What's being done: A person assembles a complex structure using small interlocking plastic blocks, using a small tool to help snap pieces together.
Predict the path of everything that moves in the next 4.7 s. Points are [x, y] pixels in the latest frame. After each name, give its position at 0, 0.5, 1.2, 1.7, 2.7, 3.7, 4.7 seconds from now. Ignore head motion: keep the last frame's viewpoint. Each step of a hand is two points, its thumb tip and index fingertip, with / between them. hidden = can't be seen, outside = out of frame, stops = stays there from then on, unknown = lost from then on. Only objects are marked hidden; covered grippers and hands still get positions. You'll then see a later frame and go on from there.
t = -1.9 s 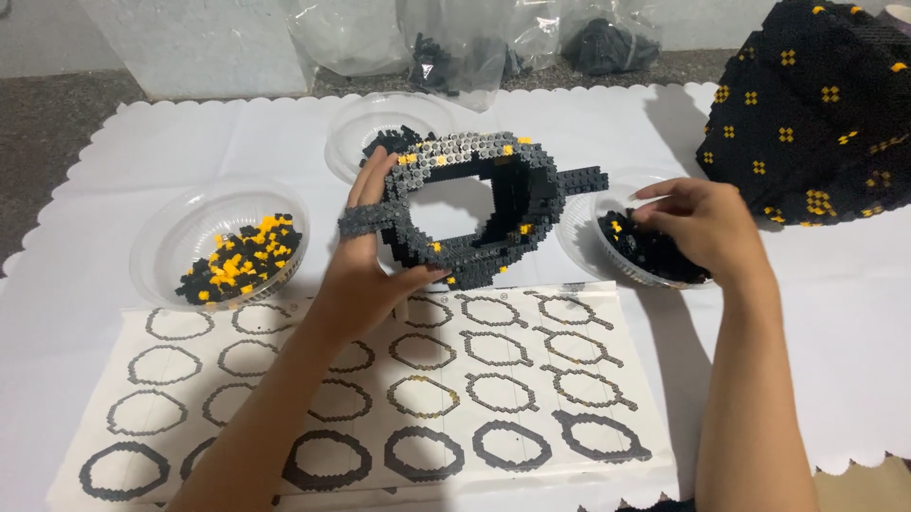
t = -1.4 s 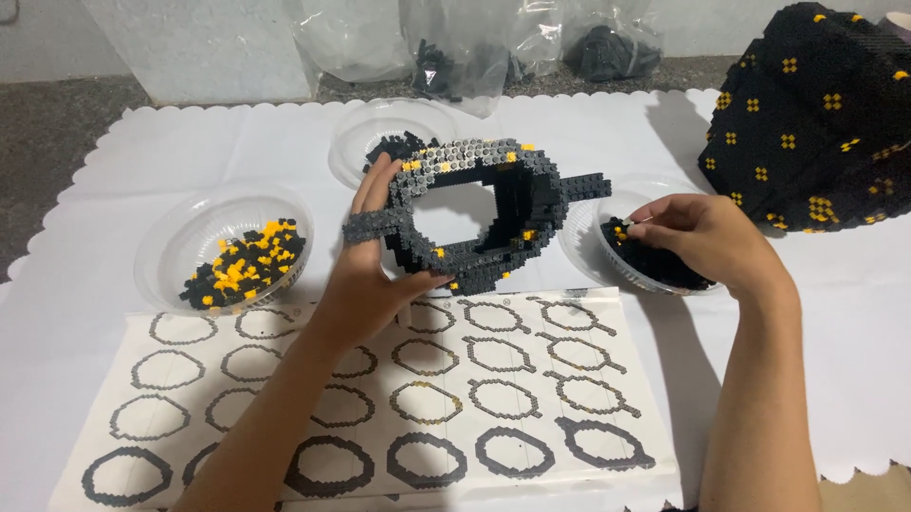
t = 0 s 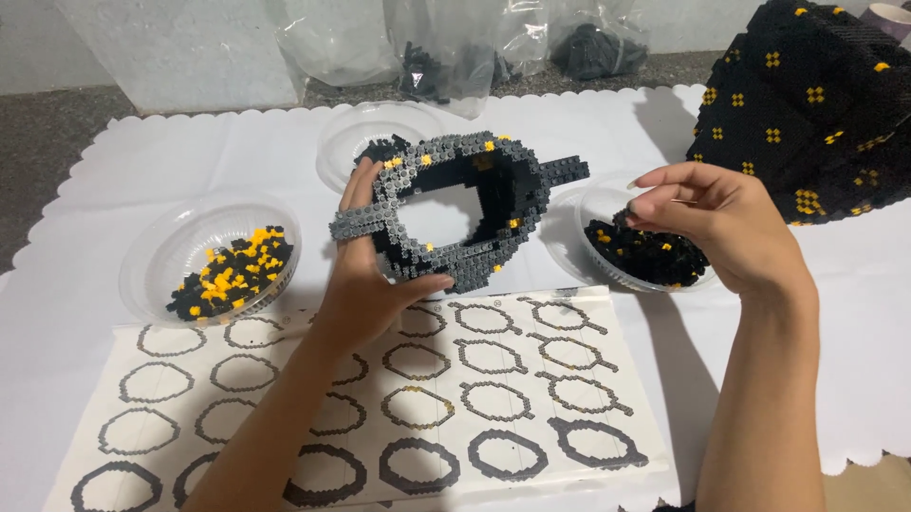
small black brick piece: [623, 218] [625, 211] [573, 244] [449, 284] [470, 305] [462, 295] [432, 284]
left hand: [451, 281]/[374, 169] [446, 275]/[371, 162] [422, 297]/[350, 193] [458, 303]/[436, 266] [460, 315]/[462, 292] [448, 308]/[456, 296] [424, 280]/[419, 279]
right hand: [641, 210]/[639, 189] [648, 206]/[647, 183] [591, 236]/[584, 215] [475, 290]/[482, 273] [479, 307]/[491, 293] [473, 308]/[485, 284] [657, 186]/[645, 170]

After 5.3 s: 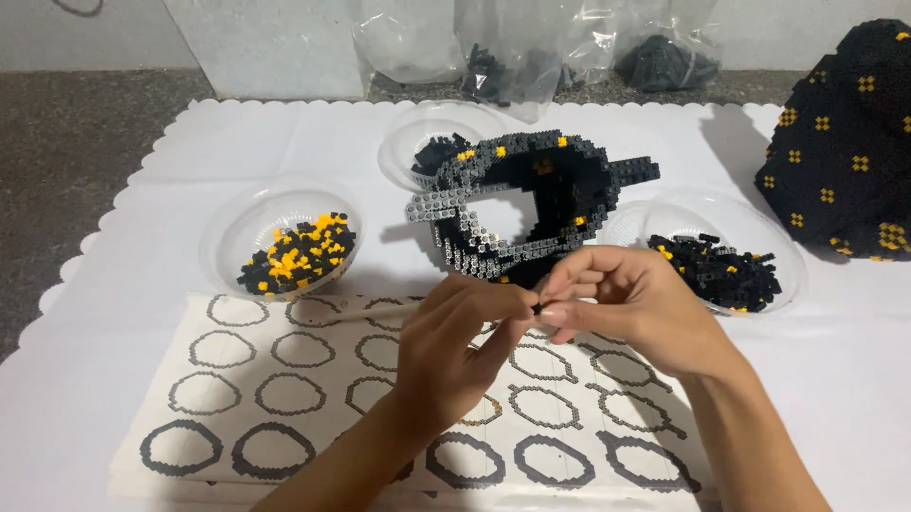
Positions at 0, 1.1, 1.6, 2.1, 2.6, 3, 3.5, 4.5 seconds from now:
black and yellow ring-shaped block structure: [524, 206] [533, 211] [532, 214] stops
small black brick piece: [537, 309] [523, 258] [524, 266] [523, 273] [523, 270] [515, 275] [516, 277] [494, 271]
left hand: [530, 314]/[525, 317] [504, 270]/[454, 172] [505, 271]/[455, 180] [503, 275]/[462, 187] [484, 259]/[467, 195] [482, 260]/[469, 196] [489, 268]/[467, 194] [473, 263]/[464, 201]
right hand: [549, 319]/[548, 299] [536, 264]/[530, 254] [539, 276]/[530, 263] [541, 274]/[534, 272] [538, 277]/[533, 270] [532, 284]/[523, 279] [527, 289]/[524, 275] [507, 275]/[519, 256]

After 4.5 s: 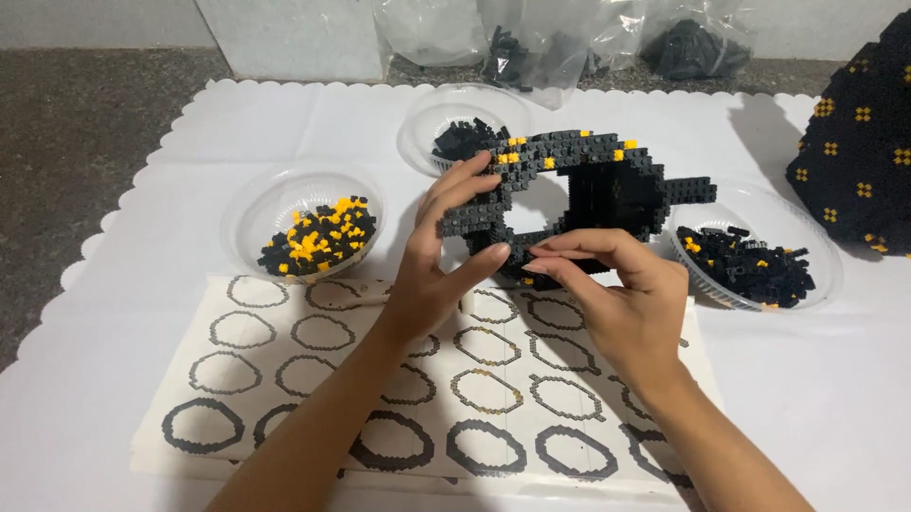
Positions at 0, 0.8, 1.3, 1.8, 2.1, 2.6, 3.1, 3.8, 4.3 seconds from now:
right hand: [537, 261]/[550, 242] [541, 261]/[553, 248] [542, 260]/[554, 247] [539, 265]/[553, 249] [540, 265]/[555, 249] [539, 263]/[551, 247] [535, 265]/[550, 250] [543, 269]/[563, 259] [546, 269]/[560, 265]

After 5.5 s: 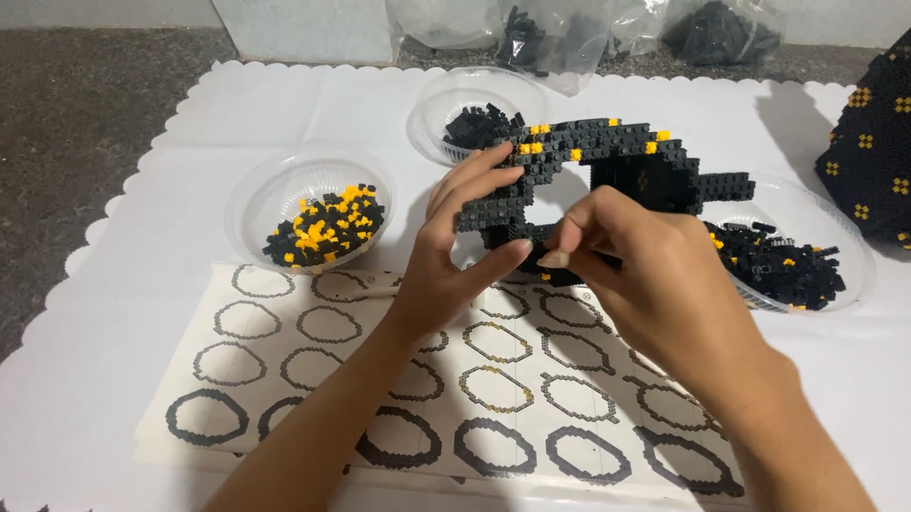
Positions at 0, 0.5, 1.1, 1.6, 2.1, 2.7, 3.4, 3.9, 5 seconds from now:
small white mallet: [393, 290] [393, 290] [393, 290] [474, 291] [486, 392] [528, 244] [555, 237] [534, 241] [542, 264]
left hand: [526, 245]/[518, 176] [523, 242]/[516, 175] [469, 299]/[453, 235] [411, 268]/[443, 282] [458, 410]/[480, 373] [499, 271]/[500, 278] [513, 274]/[521, 232] [506, 275]/[510, 265] [506, 289]/[507, 270]
right hand: [565, 258]/[562, 248] [545, 258]/[574, 231] [543, 262]/[538, 227] [541, 257]/[537, 221] [540, 257]/[540, 219] [542, 258]/[540, 219] [543, 251]/[538, 216] [542, 257]/[538, 217] [574, 266]/[561, 191]

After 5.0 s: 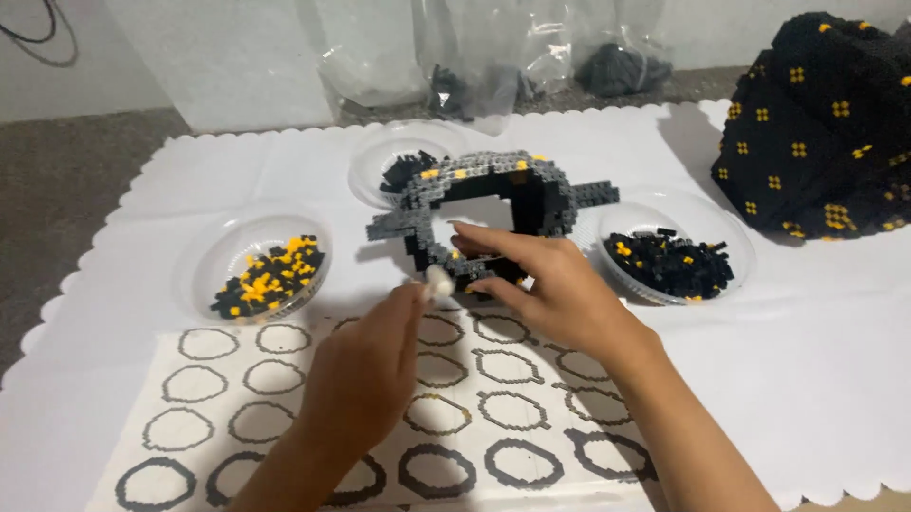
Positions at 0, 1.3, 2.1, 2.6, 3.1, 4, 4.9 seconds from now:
small white mallet: [434, 287] [437, 261] [430, 248] [429, 248] [438, 254] [400, 315] hidden
left hand: [420, 314]/[424, 297] [430, 286]/[422, 295] [416, 275]/[434, 290] [409, 271]/[426, 298] [424, 278]/[439, 294] [393, 328]/[379, 337] [456, 277]/[406, 186]
right hand: [478, 286]/[455, 224] [479, 278]/[456, 227] [477, 279]/[456, 240] [476, 279]/[455, 241] [475, 278]/[457, 231] [470, 280]/[455, 231] [476, 284]/[455, 244]

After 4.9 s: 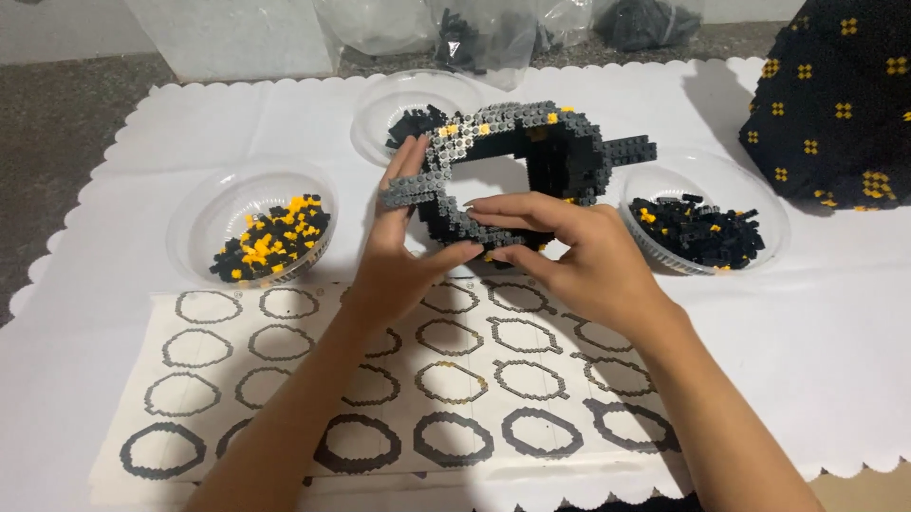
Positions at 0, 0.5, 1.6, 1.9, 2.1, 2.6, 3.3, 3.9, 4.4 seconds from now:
small black brick: hidden hidden hidden hidden hidden [492, 221] [476, 233] [484, 239] [483, 238]
left hand: [475, 244]/[422, 142] [482, 249]/[424, 144] [478, 251]/[424, 147] [475, 253]/[422, 149] [474, 254]/[421, 149] [479, 251]/[435, 169] [478, 251]/[453, 188] [478, 250]/[425, 156] [476, 251]/[422, 154]
right hand: [499, 252]/[478, 208] [498, 257]/[479, 208] [692, 214]/[660, 197] [673, 199]/[666, 194] [731, 152]/[732, 144] [503, 230]/[500, 218] [484, 247]/[482, 231] [493, 244]/[510, 225] [492, 241]/[507, 225]

